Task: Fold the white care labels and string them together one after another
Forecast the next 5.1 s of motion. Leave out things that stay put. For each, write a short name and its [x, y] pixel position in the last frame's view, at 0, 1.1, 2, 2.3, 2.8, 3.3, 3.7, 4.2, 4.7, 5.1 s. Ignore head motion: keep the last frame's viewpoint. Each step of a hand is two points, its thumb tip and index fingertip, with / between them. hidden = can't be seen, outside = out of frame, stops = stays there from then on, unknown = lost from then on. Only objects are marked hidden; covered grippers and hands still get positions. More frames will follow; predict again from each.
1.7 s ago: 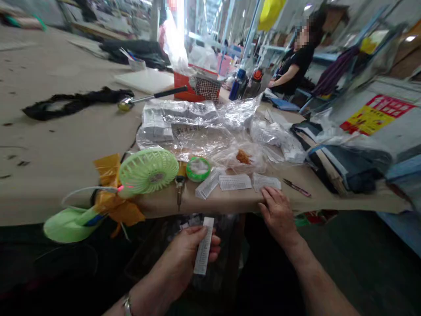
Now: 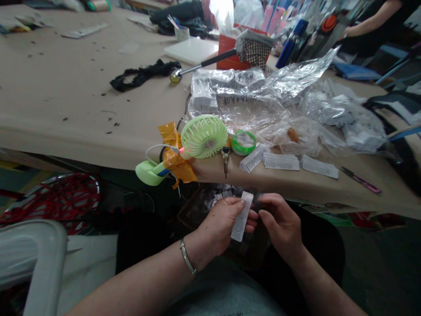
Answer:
white care label bunch: [242, 216] [239, 240] [230, 231] [229, 231] [226, 226] [224, 225] [222, 219] [224, 187] stops
left hand: [250, 202]/[254, 206] [257, 229]/[256, 236] [247, 217]/[245, 225] [245, 218]/[244, 226] [239, 212]/[240, 221] [237, 211]/[238, 220] [235, 206]/[235, 218] [224, 188]/[229, 192] [222, 182]/[227, 188] [222, 181]/[227, 189]
right hand: [259, 212]/[258, 201] [249, 231]/[241, 222] [241, 217]/[233, 204] [240, 218]/[234, 200] [237, 208]/[234, 195] [235, 208]/[231, 192] [229, 199]/[230, 204] [228, 184]/[228, 189] [230, 182]/[228, 186] [230, 181]/[228, 184]

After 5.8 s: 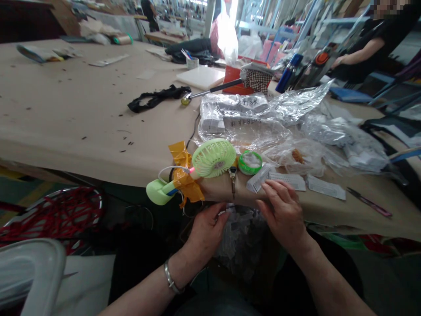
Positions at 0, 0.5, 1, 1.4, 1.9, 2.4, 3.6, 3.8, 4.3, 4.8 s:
white care label bunch: hidden [265, 192] [255, 223] [255, 225] [262, 230] [262, 232] [255, 234] [253, 234] [253, 235] [256, 254]
left hand: [229, 214]/[233, 207] [251, 218]/[254, 224] [263, 212]/[266, 215] [262, 214]/[265, 216] [273, 216]/[273, 221] [272, 222]/[274, 224] [267, 225]/[265, 228] [264, 224]/[262, 227] [264, 224]/[263, 229] [269, 236]/[273, 248]
right hand: [259, 202]/[259, 187] [269, 207]/[263, 206] [276, 206]/[282, 186] [289, 202]/[283, 199] [264, 239]/[259, 243] [279, 240]/[275, 228] [261, 248]/[251, 251] [259, 247]/[251, 251] [258, 256]/[255, 242] [261, 228]/[261, 233]

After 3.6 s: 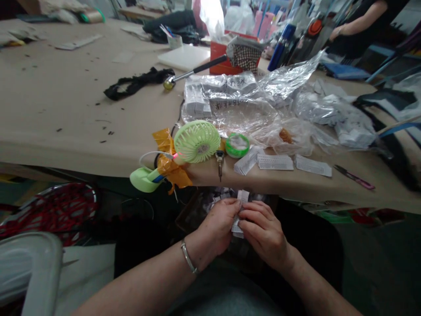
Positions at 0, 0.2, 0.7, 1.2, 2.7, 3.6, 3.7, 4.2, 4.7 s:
white care label bunch: [240, 213] [238, 213] [238, 214] [241, 231] [229, 226] [220, 192] [220, 192] [220, 190] [219, 188]
left hand: [251, 204]/[250, 207] [249, 204]/[247, 206] [249, 204]/[249, 208] [253, 214]/[257, 224] [242, 210]/[244, 218] [219, 191]/[223, 195] [218, 189]/[223, 193] [217, 185]/[222, 190] [217, 185]/[221, 191]
right hand: [245, 225]/[237, 228] [244, 225]/[236, 228] [243, 232]/[240, 220] [247, 208]/[247, 212] [242, 209]/[238, 196] [223, 189]/[222, 192] stops

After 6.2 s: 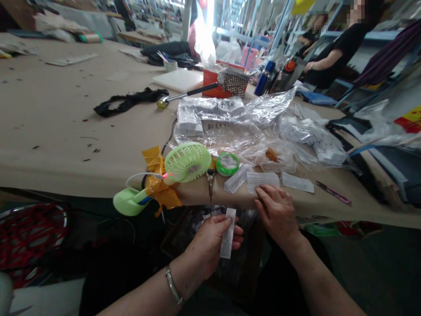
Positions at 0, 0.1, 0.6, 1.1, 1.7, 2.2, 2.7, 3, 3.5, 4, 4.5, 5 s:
white care label bunch: [228, 233] [228, 233] [233, 233] [232, 236] [231, 240] [232, 242] [225, 240] [224, 242] [229, 252] [230, 259] [221, 250] [211, 245]
left hand: [234, 218]/[238, 220] [234, 219]/[238, 221] [242, 220]/[245, 219] [244, 224]/[245, 225] [240, 225]/[241, 227] [242, 226]/[245, 231] [234, 228]/[233, 229] [234, 224]/[233, 228] [240, 233]/[244, 244] [245, 242]/[244, 253] [234, 232]/[235, 241] [222, 229]/[223, 243]
right hand: [257, 199]/[256, 188] [259, 200]/[257, 192] [241, 241]/[234, 243] [237, 246]/[231, 249] [282, 201]/[292, 184] [291, 212]/[289, 210] [233, 253]/[226, 256] [231, 253]/[225, 256] [241, 242]/[231, 219] [237, 249]/[230, 237] [233, 238]/[226, 220] [218, 222]/[220, 226]

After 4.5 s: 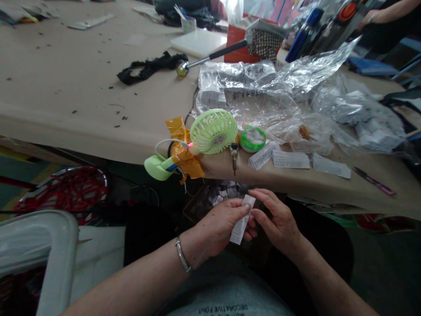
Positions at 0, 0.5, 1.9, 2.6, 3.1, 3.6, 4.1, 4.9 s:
white care label bunch: [243, 219] [233, 214] [235, 182] [234, 184] hidden hidden hidden hidden
white care label bunch: hidden hidden hidden hidden hidden hidden [265, 165] [243, 210]
left hand: [257, 205]/[257, 213] [245, 201]/[245, 213] [232, 179]/[236, 185] [231, 179]/[235, 187] [226, 201]/[230, 194] [226, 212]/[232, 213] [241, 209]/[243, 215] [251, 196]/[255, 198]
right hand: [254, 210]/[248, 194] [240, 195]/[241, 199] [239, 178]/[237, 181] [239, 179]/[238, 182] [261, 154]/[258, 141] [264, 169]/[264, 166] [267, 180]/[261, 179] [282, 177]/[280, 169]

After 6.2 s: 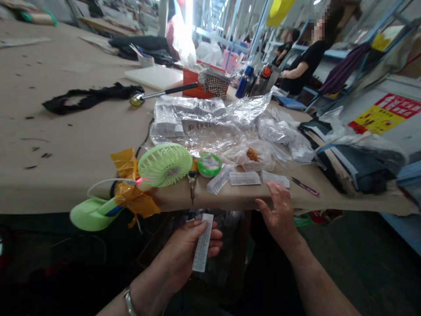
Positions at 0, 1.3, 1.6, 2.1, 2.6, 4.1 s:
white care label bunch: [203, 242] [199, 249] [199, 249] [205, 265] [201, 260] [193, 215]
left hand: [210, 226]/[214, 226] [209, 229]/[209, 231] [210, 229]/[210, 232] [218, 241]/[220, 255] [213, 238]/[214, 249] [190, 214]/[195, 220]
right hand: [257, 202]/[264, 183] [207, 259]/[198, 263] [206, 261]/[196, 260] [217, 254]/[204, 232] [210, 242]/[205, 223] [195, 213]/[196, 217]

